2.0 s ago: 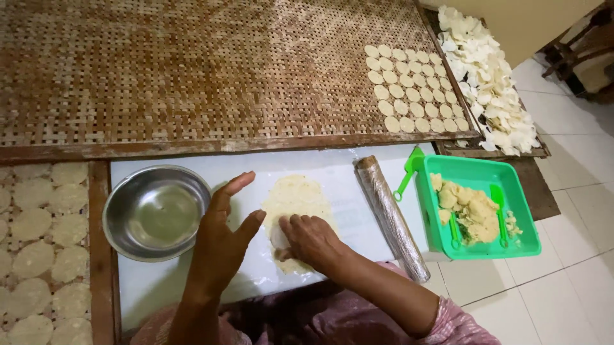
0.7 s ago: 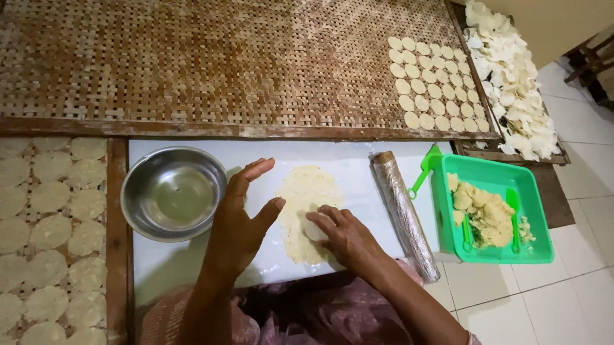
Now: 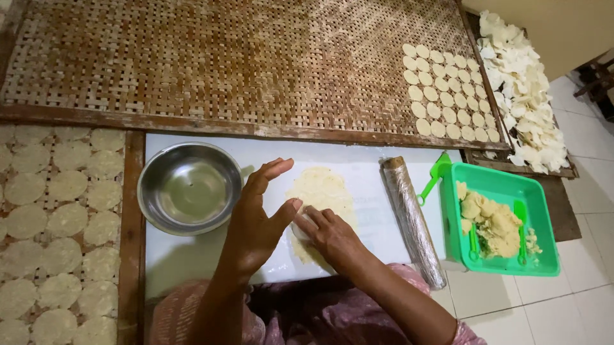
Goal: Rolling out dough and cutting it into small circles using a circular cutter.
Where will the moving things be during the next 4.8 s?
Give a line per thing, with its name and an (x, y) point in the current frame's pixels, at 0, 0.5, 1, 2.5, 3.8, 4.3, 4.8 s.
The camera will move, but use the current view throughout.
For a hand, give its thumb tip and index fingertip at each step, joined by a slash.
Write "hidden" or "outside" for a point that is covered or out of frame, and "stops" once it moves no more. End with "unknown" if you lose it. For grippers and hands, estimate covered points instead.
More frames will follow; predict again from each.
translucent plastic cup cutter: (301, 228) (300, 230) (338, 228) (323, 231) (330, 230) (377, 220) (330, 251)
right hand: (310, 243)/(293, 216) (308, 245)/(293, 214) (343, 243)/(335, 213) (327, 248)/(323, 215) (325, 241)/(333, 217) (387, 233)/(388, 209) (333, 265)/(323, 235)

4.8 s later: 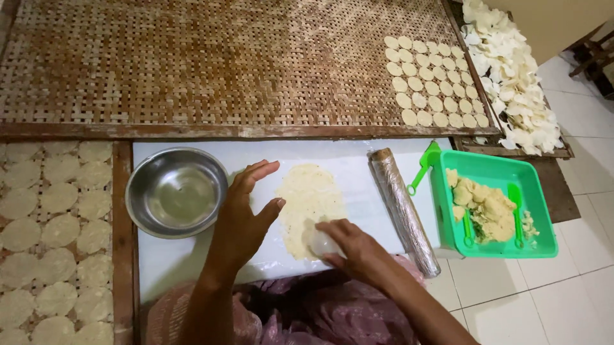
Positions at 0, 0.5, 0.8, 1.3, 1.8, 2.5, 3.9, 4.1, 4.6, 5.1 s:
translucent plastic cup cutter: (323, 243) (303, 248) (301, 245) (301, 244) (301, 246) (376, 214) (357, 224) (346, 225) (341, 225) (339, 224)
right hand: (326, 257)/(316, 228) (307, 263)/(300, 232) (303, 262)/(301, 228) (298, 263)/(307, 227) (295, 261)/(308, 230) (384, 227)/(385, 197) (362, 238)/(351, 211) (352, 240)/(340, 212) (349, 238)/(337, 215) (346, 241)/(335, 208)

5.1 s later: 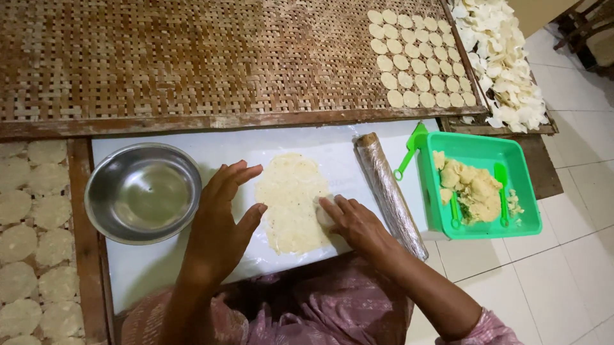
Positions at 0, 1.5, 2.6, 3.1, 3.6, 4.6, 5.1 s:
translucent plastic cup cutter: (325, 216) (356, 201) hidden hidden hidden hidden hidden
small clump of dough trimmings: hidden hidden hidden (304, 149) (290, 161) (293, 154) (287, 155)
left hand: (263, 207)/(262, 168) (242, 205)/(243, 168) (262, 218)/(267, 180) (273, 214)/(274, 173) (262, 204)/(261, 166) (269, 231)/(266, 190) (261, 241)/(258, 196)
right hand: (333, 233)/(321, 200) (362, 217)/(352, 185) (288, 157)/(288, 156) (312, 142)/(303, 140) (289, 160)/(286, 158) (297, 153)/(294, 151) (291, 159)/(289, 158)

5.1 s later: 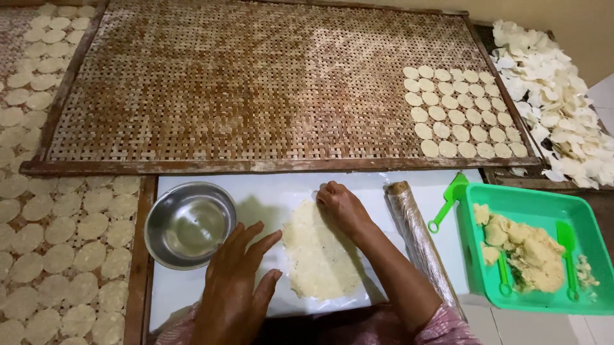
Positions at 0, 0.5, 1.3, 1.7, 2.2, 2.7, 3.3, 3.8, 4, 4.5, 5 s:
small clump of dough trimmings: (318, 198) (356, 193) (347, 211) (348, 207) (342, 211) (332, 209) (361, 206) stops
left hand: (277, 278)/(276, 236) (277, 278)/(275, 235) (279, 275)/(276, 232) (281, 270)/(279, 229) (285, 268)/(282, 229) (287, 269)/(285, 229) (268, 241)/(285, 213) (295, 203)/(306, 194) (300, 201)/(308, 196) (286, 213)/(295, 208) (296, 204)/(304, 199)
right hand: (321, 203)/(320, 202) (365, 193)/(359, 190) (354, 202)/(351, 218) (352, 219)/(343, 202) (348, 229)/(347, 221) (340, 211)/(334, 203) (365, 210)/(363, 201) (371, 205)/(365, 198) (369, 205)/(363, 200) (369, 207)/(362, 200) (366, 209)/(360, 202)

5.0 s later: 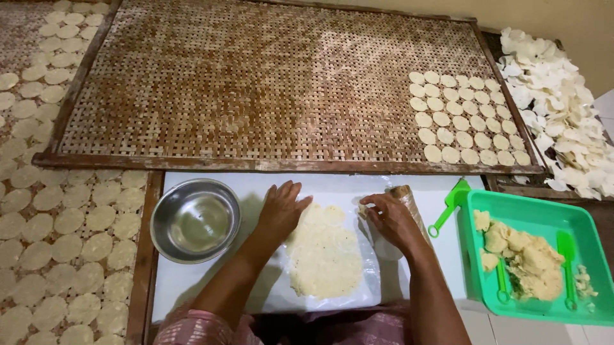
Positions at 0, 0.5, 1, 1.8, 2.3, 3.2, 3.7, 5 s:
left hand: (299, 205)/(307, 200) (287, 211)/(293, 214) (289, 214)/(289, 205) (292, 223)/(292, 220) (292, 219)/(290, 216) (297, 218)/(297, 204) (284, 212)/(285, 209) (284, 217)/(287, 212)
right hand: (370, 213)/(364, 206) (370, 212)/(364, 204) (371, 212)/(364, 204) (371, 212)/(365, 204) (372, 212)/(364, 204) (371, 212)/(362, 203) (308, 215)/(298, 208) (334, 216)/(322, 209)

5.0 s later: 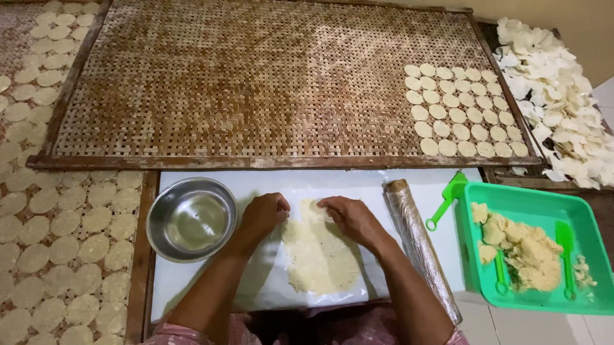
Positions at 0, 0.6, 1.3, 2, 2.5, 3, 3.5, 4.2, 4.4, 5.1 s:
right hand: (333, 214)/(321, 207) (308, 220)/(305, 218) (319, 215)/(326, 216) (346, 216)/(341, 213) (323, 216)/(323, 209) (331, 225)/(334, 219) (337, 216)/(324, 213) (342, 227)/(335, 224) (343, 228)/(345, 223) (365, 218)/(358, 205)

